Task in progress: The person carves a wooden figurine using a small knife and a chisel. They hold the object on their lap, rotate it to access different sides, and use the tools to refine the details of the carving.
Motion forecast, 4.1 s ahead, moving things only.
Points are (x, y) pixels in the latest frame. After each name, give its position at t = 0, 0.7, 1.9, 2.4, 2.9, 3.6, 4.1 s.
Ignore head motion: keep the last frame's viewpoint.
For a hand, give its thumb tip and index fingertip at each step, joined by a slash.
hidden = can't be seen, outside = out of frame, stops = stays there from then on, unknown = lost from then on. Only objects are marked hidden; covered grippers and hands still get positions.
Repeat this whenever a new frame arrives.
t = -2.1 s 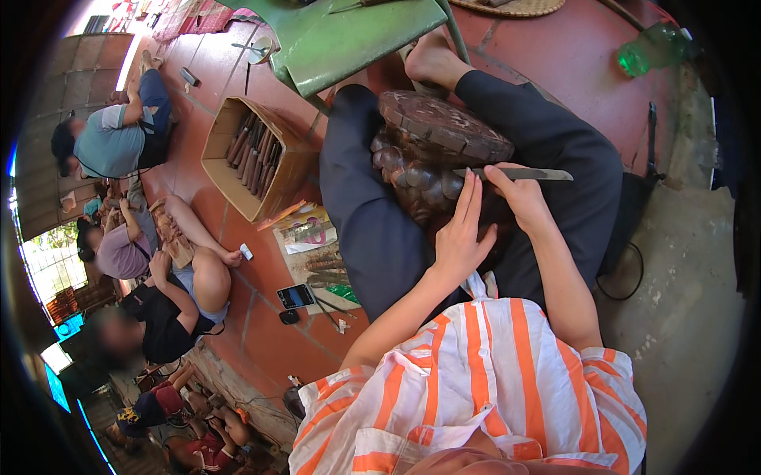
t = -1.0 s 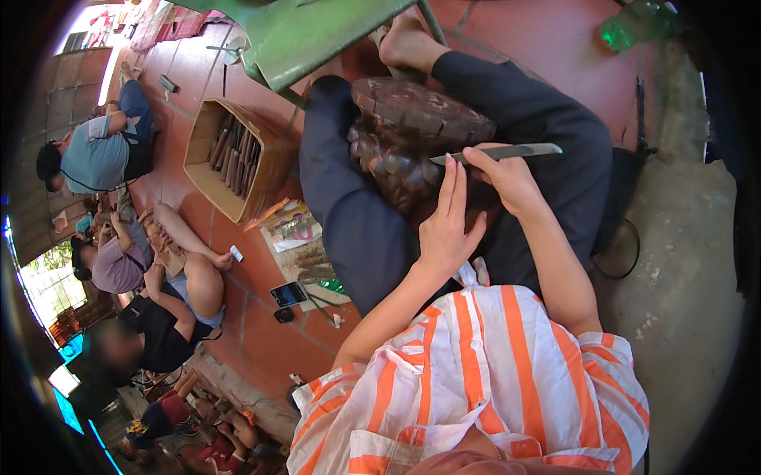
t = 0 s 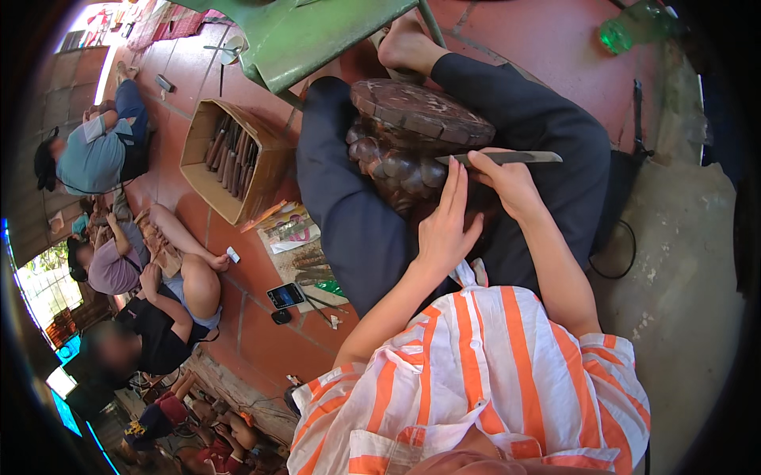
left hand: (478, 219)/(459, 167) (478, 215)/(459, 162) (477, 222)/(454, 170) (480, 219)/(460, 166) (480, 218)/(459, 165) (480, 212)/(450, 160) (477, 211)/(445, 162)
right hand: (473, 154)/(470, 161) (473, 148)/(470, 158) (466, 154)/(463, 161) (474, 153)/(470, 161) (473, 150)/(468, 160) (460, 150)/(459, 160) (456, 149)/(456, 157)

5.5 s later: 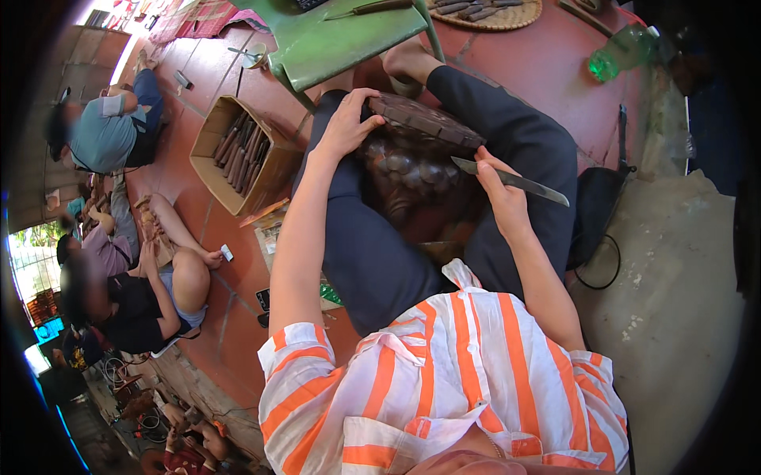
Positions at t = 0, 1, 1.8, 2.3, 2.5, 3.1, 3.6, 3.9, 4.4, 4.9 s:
dark carved wooden figurine: (419, 148) (407, 151) (410, 157) (403, 155) stops
long flat steel knife blade: (510, 179) (496, 175) (497, 198) (484, 201) (484, 198) (484, 193) stops
left hand: (389, 118)/(377, 92) (395, 141)/(372, 108) (396, 150)/(374, 113) (440, 199)/(456, 201) (435, 194)/(450, 194) stops
right hand: (482, 164)/(472, 161) (463, 166)/(458, 173) (466, 189)/(460, 190) (453, 189)/(451, 196) (450, 189)/(447, 191) (450, 187)/(447, 196) (453, 184)/(449, 194) (451, 184)/(448, 195) (458, 181)/(452, 191) (448, 184)/(448, 197)

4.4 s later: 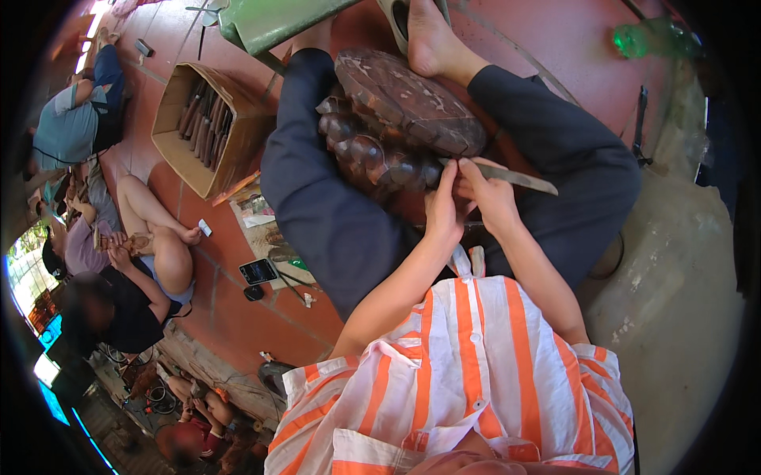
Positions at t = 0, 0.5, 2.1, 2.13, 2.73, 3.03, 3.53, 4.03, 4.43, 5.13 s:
long flat steel knife blade: (497, 173) (493, 174) (491, 169) (491, 167) (498, 169) (498, 165) (499, 168) (500, 169) (497, 170) (486, 197)
right hand: (464, 159)/(456, 169) (453, 164)/(450, 177) (455, 161)/(451, 164) (456, 160)/(451, 164) (468, 158)/(457, 162) (464, 157)/(453, 161) (467, 157)/(456, 161) (468, 158)/(457, 165) (467, 159)/(455, 168) (457, 176)/(448, 175)

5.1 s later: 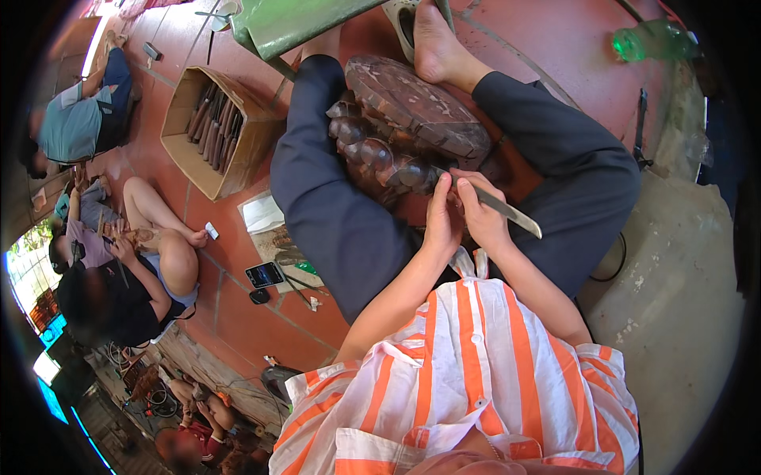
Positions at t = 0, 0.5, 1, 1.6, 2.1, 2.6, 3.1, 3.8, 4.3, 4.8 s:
long flat steel knife blade: (490, 201) (491, 211) (496, 199) (494, 198) (504, 196) (489, 213) (488, 200) (505, 177) (502, 169) (501, 170)
left hand: (441, 175)/(460, 178) (446, 177)/(466, 178) (454, 170)/(467, 175) (450, 167)/(465, 174) (461, 170)/(463, 177) (446, 176)/(464, 177) (453, 175)/(462, 177) (457, 163)/(467, 173) (447, 163)/(465, 168) (450, 162)/(469, 169)
right hand: (463, 181)/(453, 180) (466, 190)/(456, 186) (473, 181)/(463, 186) (468, 176)/(458, 184) (479, 176)/(467, 179) (461, 188)/(454, 182) (465, 183)/(458, 186) (474, 162)/(464, 169) (463, 159)/(457, 168) (466, 159)/(460, 168)

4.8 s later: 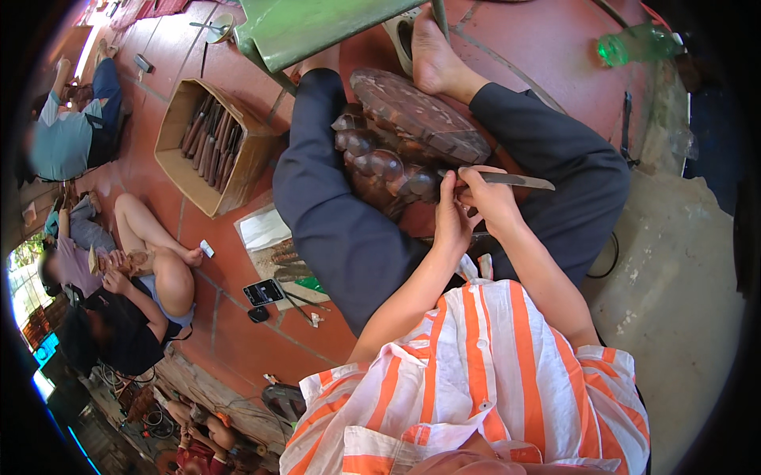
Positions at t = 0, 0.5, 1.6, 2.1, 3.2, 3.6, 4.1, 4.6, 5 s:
long flat steel knife blade: (499, 178) (494, 212) (476, 227) (478, 213) (480, 249) (477, 242) (495, 212) (493, 206) (496, 186)
small thin metal blade: (300, 309) (300, 309) (300, 309) (300, 309) (300, 309) (300, 309) (307, 292) hidden hidden
left hand: (450, 173)/(467, 179) (436, 202)/(434, 202) (438, 195)/(393, 153) (438, 188)/(394, 153) (423, 247)/(420, 245) (314, 270)/(312, 271) (314, 291)/(308, 299) (312, 279)/(307, 286) (285, 257)/(289, 259)
right hand: (466, 170)/(460, 179) (465, 191)/(457, 186) (440, 202)/(435, 192) (446, 190)/(438, 182) (445, 255)/(438, 241) (444, 243)/(440, 233) (458, 212)/(456, 206) (457, 210)/(453, 202) (447, 175)/(443, 160)

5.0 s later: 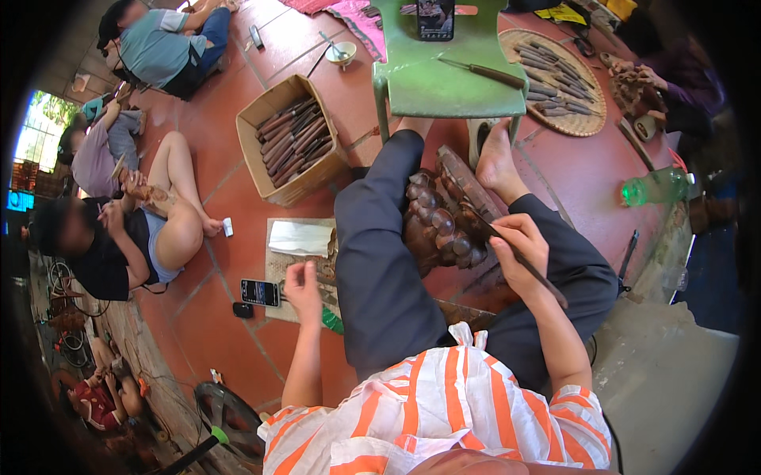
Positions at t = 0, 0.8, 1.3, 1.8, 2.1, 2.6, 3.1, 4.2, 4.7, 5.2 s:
small thin metal blade: hidden hidden (464, 209) (471, 221) (483, 222) (489, 230) (490, 230) (488, 224) stops
wooden-handled chisel: (485, 71) (485, 71) (472, 94) (511, 121) (532, 211) (510, 209) (510, 203) (517, 237) stops
left hand: (310, 265)/(310, 270) (418, 195)/(428, 218) (454, 213)/(466, 230) (460, 226)/(469, 237) (470, 229)/(476, 240) (474, 237)/(478, 246) (476, 237)/(481, 241) (475, 229)/(477, 237) stops
right hand: (489, 240)/(491, 228) (483, 80)/(488, 74) (488, 96)/(490, 90) (515, 144)/(514, 132) (536, 232)/(529, 226) (488, 240)/(502, 227) (488, 229)/(497, 223) (518, 240)/(504, 233) (517, 240)/(504, 232) (509, 243)/(508, 232)

